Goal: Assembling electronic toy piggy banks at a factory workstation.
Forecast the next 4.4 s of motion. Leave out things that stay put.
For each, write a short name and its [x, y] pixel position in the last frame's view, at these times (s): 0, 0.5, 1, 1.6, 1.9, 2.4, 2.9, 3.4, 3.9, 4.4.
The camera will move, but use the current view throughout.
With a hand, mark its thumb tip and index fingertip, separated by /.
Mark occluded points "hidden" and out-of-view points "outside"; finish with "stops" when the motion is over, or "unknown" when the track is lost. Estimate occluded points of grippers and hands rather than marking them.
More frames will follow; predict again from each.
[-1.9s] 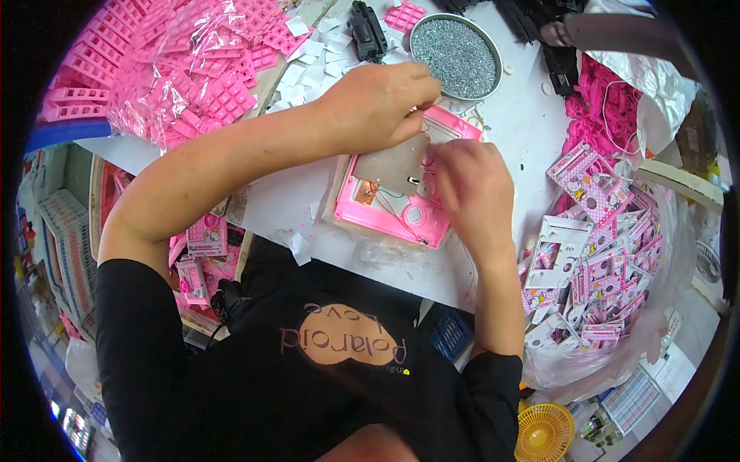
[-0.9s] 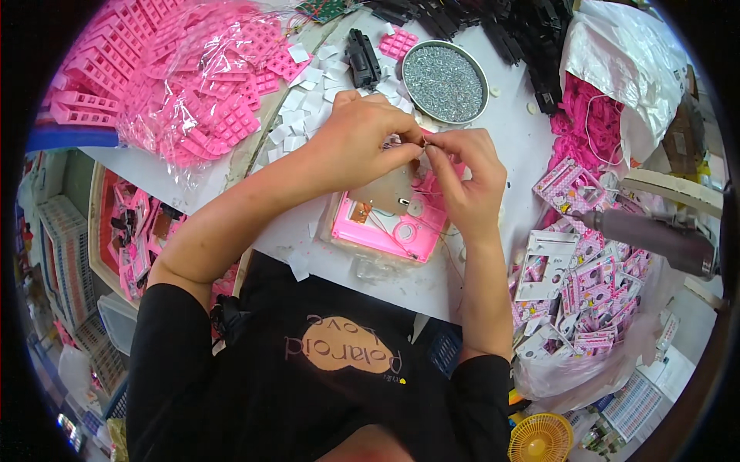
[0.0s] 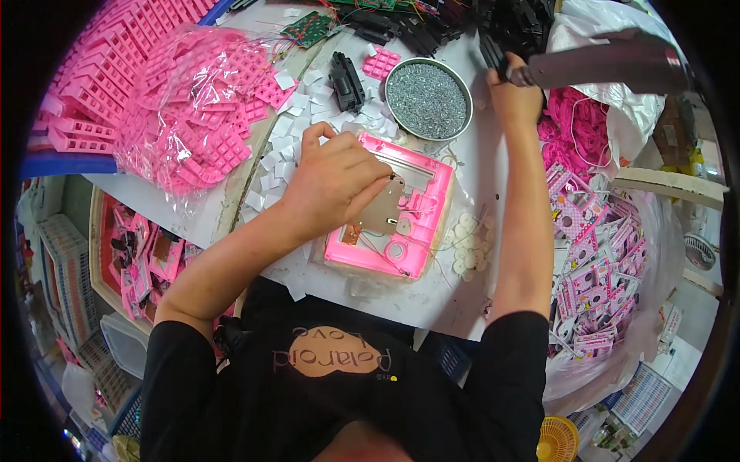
black plastic roller mechanism: [494, 55] [389, 206] [386, 207] [382, 208] [376, 207] [372, 212] [379, 208] stops
grey electric screwdriver: [604, 67] [604, 67] [604, 67] [604, 67] [604, 67] [604, 67] [604, 67] [588, 127] [587, 190] [544, 299]
left hand: [378, 182]/[383, 174] [373, 180]/[376, 174] [367, 183]/[365, 174] [366, 186]/[363, 180] [370, 189]/[365, 181] [372, 187]/[367, 177] [423, 97]/[421, 94] [429, 104]/[418, 100] [433, 106]/[426, 100] [377, 237]/[381, 230]
right hand: [491, 73]/[504, 58] [411, 226]/[411, 182] [405, 223]/[399, 182] [406, 226]/[395, 187] [406, 227]/[391, 194] [399, 225]/[388, 194] [666, 248]/[682, 221] [538, 105]/[532, 70] [545, 163]/[548, 122] [502, 337]/[518, 273]

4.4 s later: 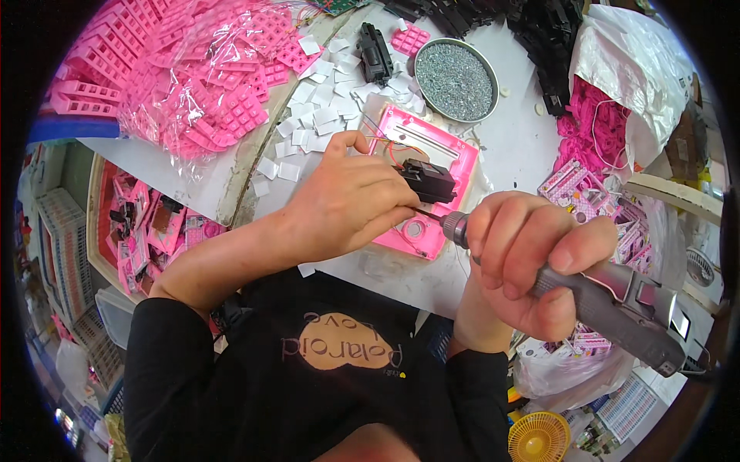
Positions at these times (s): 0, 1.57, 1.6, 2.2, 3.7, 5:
black plastic roller mechanism: [416, 181] [399, 180] [400, 181] [416, 171] [432, 143] [432, 143]
grey electric screwdriver: [578, 289] [535, 257] [540, 255] [635, 167] [635, 167] [611, 232]
left hand: [402, 214]/[408, 206] [389, 205]/[401, 171] [389, 205]/[401, 171] [386, 192]/[395, 143] [439, 80]/[429, 73] [430, 174]/[438, 154]
right hand: [548, 321]/[569, 258] [417, 214]/[445, 180] [421, 217]/[447, 178] [437, 192]/[447, 156] [621, 232]/[613, 205] [553, 190]/[590, 162]

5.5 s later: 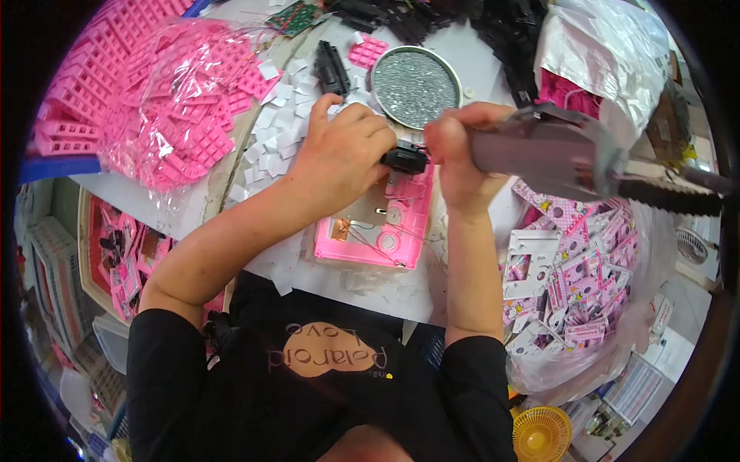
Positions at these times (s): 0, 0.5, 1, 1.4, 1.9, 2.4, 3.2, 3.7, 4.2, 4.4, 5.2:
pink toy panel with circuit board and wires: [376, 204] [247, 237] hidden hidden hidden [172, 274] [172, 274] hidden hidden hidden hidden
black plastic roller mechanism: [395, 156] [226, 197] hidden hidden hidden hidden hidden hidden hidden hidden hidden
grey electric screwdriver: [532, 150] [630, 161] stops
round dark pink knob: hidden hidden [518, 111] [399, 211] [393, 209] stops
pink toy panel with keypad holes: hidden hidden hidden hidden hidden hidden hidden [329, 137] [238, 206] [290, 170] [311, 148]
left hand: [380, 169]/[391, 143] [208, 220]/[211, 195] [205, 293]/[212, 263] [363, 235]/[387, 206] [359, 260]/[381, 227] unknown
right hand: [432, 120]/[450, 115] [536, 125]/[544, 122] [512, 118]/[527, 112] [416, 218]/[413, 190] [418, 237]/[416, 215] [407, 237]/[402, 224] [389, 257]/[383, 249] [382, 188]/[373, 148] [323, 262]/[319, 231] [407, 258]/[412, 241] [481, 211]/[487, 183]

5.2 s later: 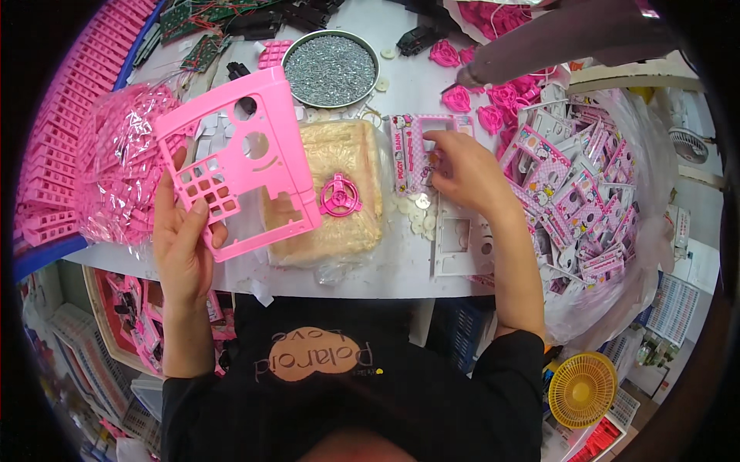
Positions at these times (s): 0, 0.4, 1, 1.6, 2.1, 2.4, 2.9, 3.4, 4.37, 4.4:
pink toy panel with keypad holes: [240, 164] [298, 191] [295, 191] [295, 195] [283, 194] [294, 198] [290, 206] [298, 160] [321, 194] [319, 195]
Hello Kitty printed face card: [430, 154] [313, 236] [253, 210] [259, 222] [252, 227] [256, 225] [267, 230] [272, 177] hidden hidden
left hand: [200, 198]/[180, 151] [210, 206]/[246, 147] [271, 220]/[185, 163] [280, 244]/[208, 164] [286, 250]/[209, 180] [281, 247]/[206, 175] [256, 203]/[219, 158] [205, 173]/[231, 178] [269, 249]/[285, 225] [271, 254]/[289, 227]
right hand: [441, 168]/[437, 137] [350, 273]/[330, 247] [305, 227]/[314, 161] [300, 240]/[311, 162] [288, 266]/[287, 174] [297, 257]/[296, 176] [315, 243]/[301, 171] [330, 246]/[320, 193] [381, 214]/[355, 166] [382, 214]/[356, 165]

